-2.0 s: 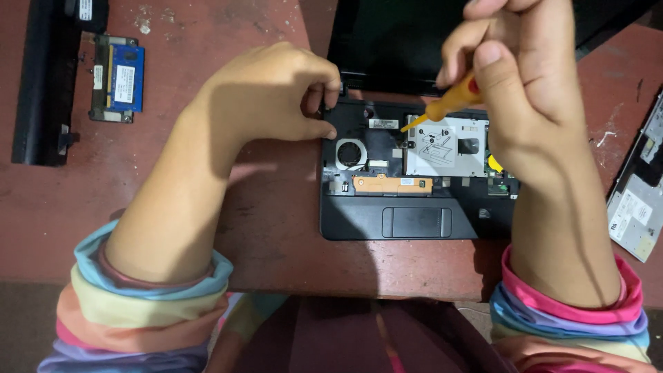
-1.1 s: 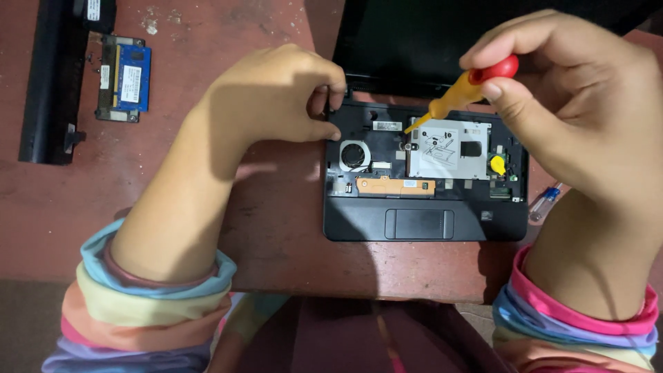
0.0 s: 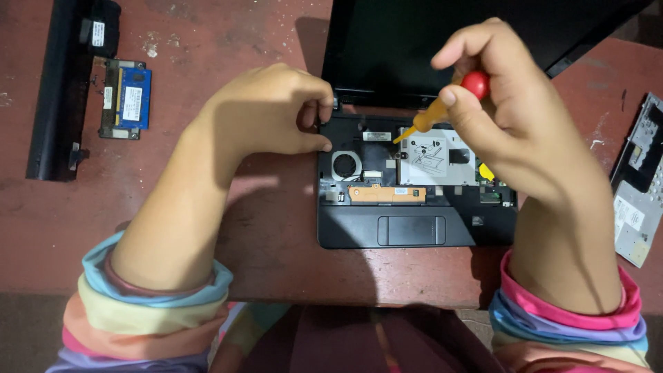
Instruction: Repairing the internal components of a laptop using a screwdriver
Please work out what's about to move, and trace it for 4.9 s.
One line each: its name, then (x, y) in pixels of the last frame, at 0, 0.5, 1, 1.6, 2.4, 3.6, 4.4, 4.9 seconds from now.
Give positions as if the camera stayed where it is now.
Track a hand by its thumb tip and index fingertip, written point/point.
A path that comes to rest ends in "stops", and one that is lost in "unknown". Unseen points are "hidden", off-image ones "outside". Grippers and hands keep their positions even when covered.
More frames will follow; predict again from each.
right hand: (451, 89)/(440, 62) (447, 81)/(430, 72) (444, 93)/(446, 81) (466, 94)/(443, 76) (450, 92)/(433, 77) (449, 92)/(445, 84) (464, 101)/(441, 88) (450, 95)/(423, 60)

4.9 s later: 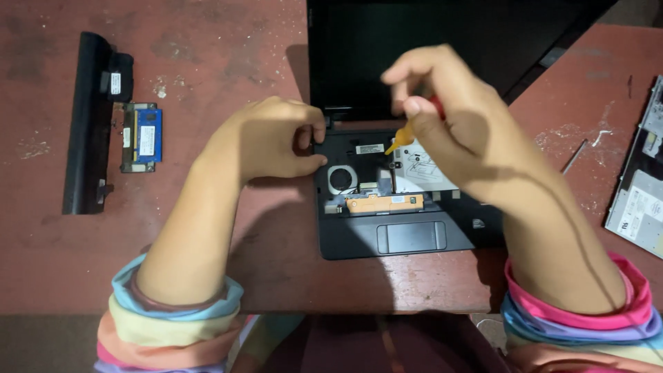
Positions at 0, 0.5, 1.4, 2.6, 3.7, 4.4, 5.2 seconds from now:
yellow screwdriver with red cap: (407, 133) (412, 123) (439, 110) (426, 125) (352, 179) (340, 187) (313, 202)
left hand: (316, 160)/(314, 144) (315, 161)/(314, 142) (329, 143)/(334, 150) (247, 149)/(249, 145) (244, 151)/(256, 146) (245, 153)/(255, 146) (268, 125)/(271, 100)
right hand: (420, 108)/(391, 79) (420, 110)/(407, 87) (472, 80)/(479, 59) (451, 102)/(458, 84) (355, 175)/(358, 157) (339, 196)/(349, 167) (301, 217)/(293, 184)

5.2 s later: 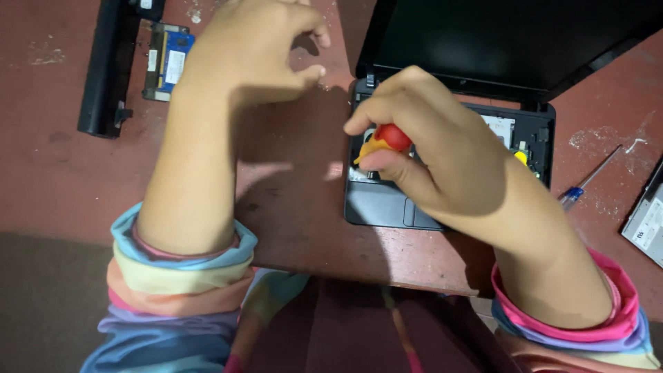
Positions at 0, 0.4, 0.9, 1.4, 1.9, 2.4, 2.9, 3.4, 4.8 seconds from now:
yellow screwdriver with red cap: (377, 147) (384, 130) (363, 159) (387, 139) (393, 131) (369, 163) (387, 135) (387, 137) (383, 132)
left hand: (310, 73)/(317, 46) (309, 69)/(323, 52) (321, 70)/(330, 52) (318, 69)/(331, 53) (316, 67)/(331, 56) (322, 70)/(335, 51) stops
right hand: (366, 159)/(353, 127) (404, 130)/(370, 108) (382, 107)/(353, 122) (383, 138)/(403, 124) (418, 101)/(376, 124) (387, 125)/(362, 101) (387, 130)/(398, 120) (405, 122)/(361, 131) (400, 117)/(368, 124)

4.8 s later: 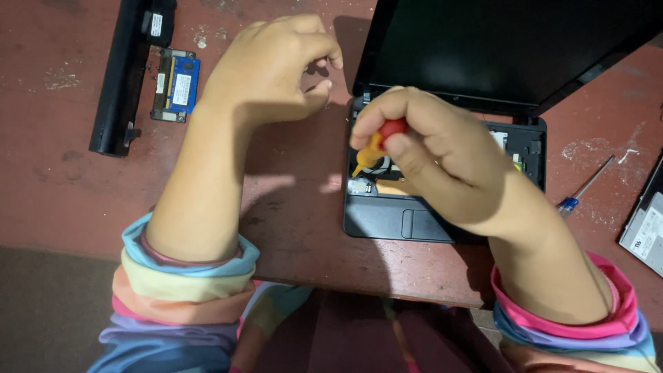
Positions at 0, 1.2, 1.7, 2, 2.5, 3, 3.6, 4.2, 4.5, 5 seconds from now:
yellow screwdriver with red cap: (374, 148) (370, 150) (366, 162) (369, 168) (373, 152) (374, 143) (373, 156) (380, 159) (374, 158) (380, 154)
right hand: (389, 134)/(361, 141) (381, 137)/(371, 129) (387, 132)/(374, 141) (384, 134)/(379, 122) (379, 139)/(397, 122) (395, 127)/(365, 126) (384, 132)/(389, 132) (410, 158)/(388, 153) (379, 138)/(380, 141) (395, 145)/(378, 137)

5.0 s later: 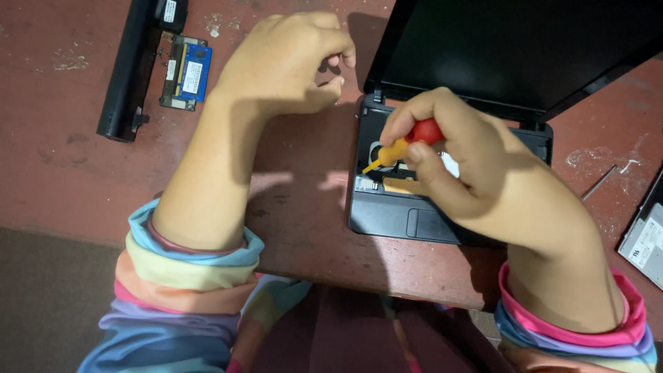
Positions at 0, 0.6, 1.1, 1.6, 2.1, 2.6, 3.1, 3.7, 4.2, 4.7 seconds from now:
yellow screwdriver with red cap: (398, 150) (495, 92) (512, 80) (485, 105) (468, 141) (455, 156) (450, 154) (455, 144) (457, 153) (463, 151)
left hand: (328, 81)/(343, 71) (368, 146)/(401, 104) (345, 109)/(335, 114) (283, 102)/(283, 101) (280, 103)/(284, 105) (294, 94)/(289, 92) (321, 84)/(326, 83) (346, 95)/(353, 93) (346, 102)/(352, 99) (349, 102)/(354, 99)
right hand: (414, 142)/(396, 134) (560, 61)/(552, 51) (584, 50)/(576, 36) (519, 85)/(524, 71) (489, 129)/(500, 114) (438, 153)/(458, 138) (470, 138)/(460, 146) (482, 135)/(462, 112) (518, 120)/(504, 121) (510, 127)/(511, 111)

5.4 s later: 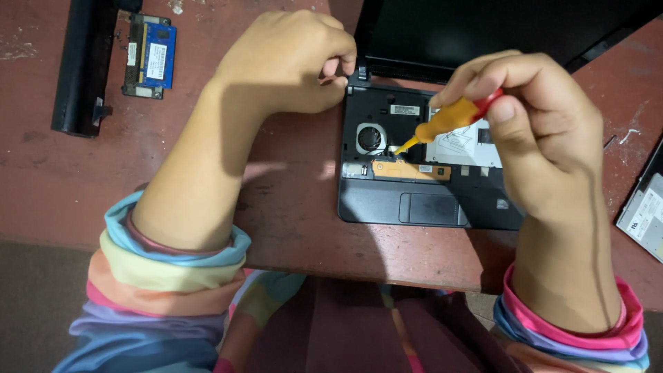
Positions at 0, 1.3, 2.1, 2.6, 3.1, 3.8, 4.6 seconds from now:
yellow screwdriver with red cap: (448, 119) (449, 125) (447, 143) (452, 130) (446, 127) (462, 122) (448, 142)
right hand: (498, 100)/(474, 92) (481, 108)/(496, 95) (490, 108)/(492, 94) (489, 115)/(513, 97) (507, 105)/(484, 107) (508, 105)/(513, 86) (510, 103)/(496, 108)

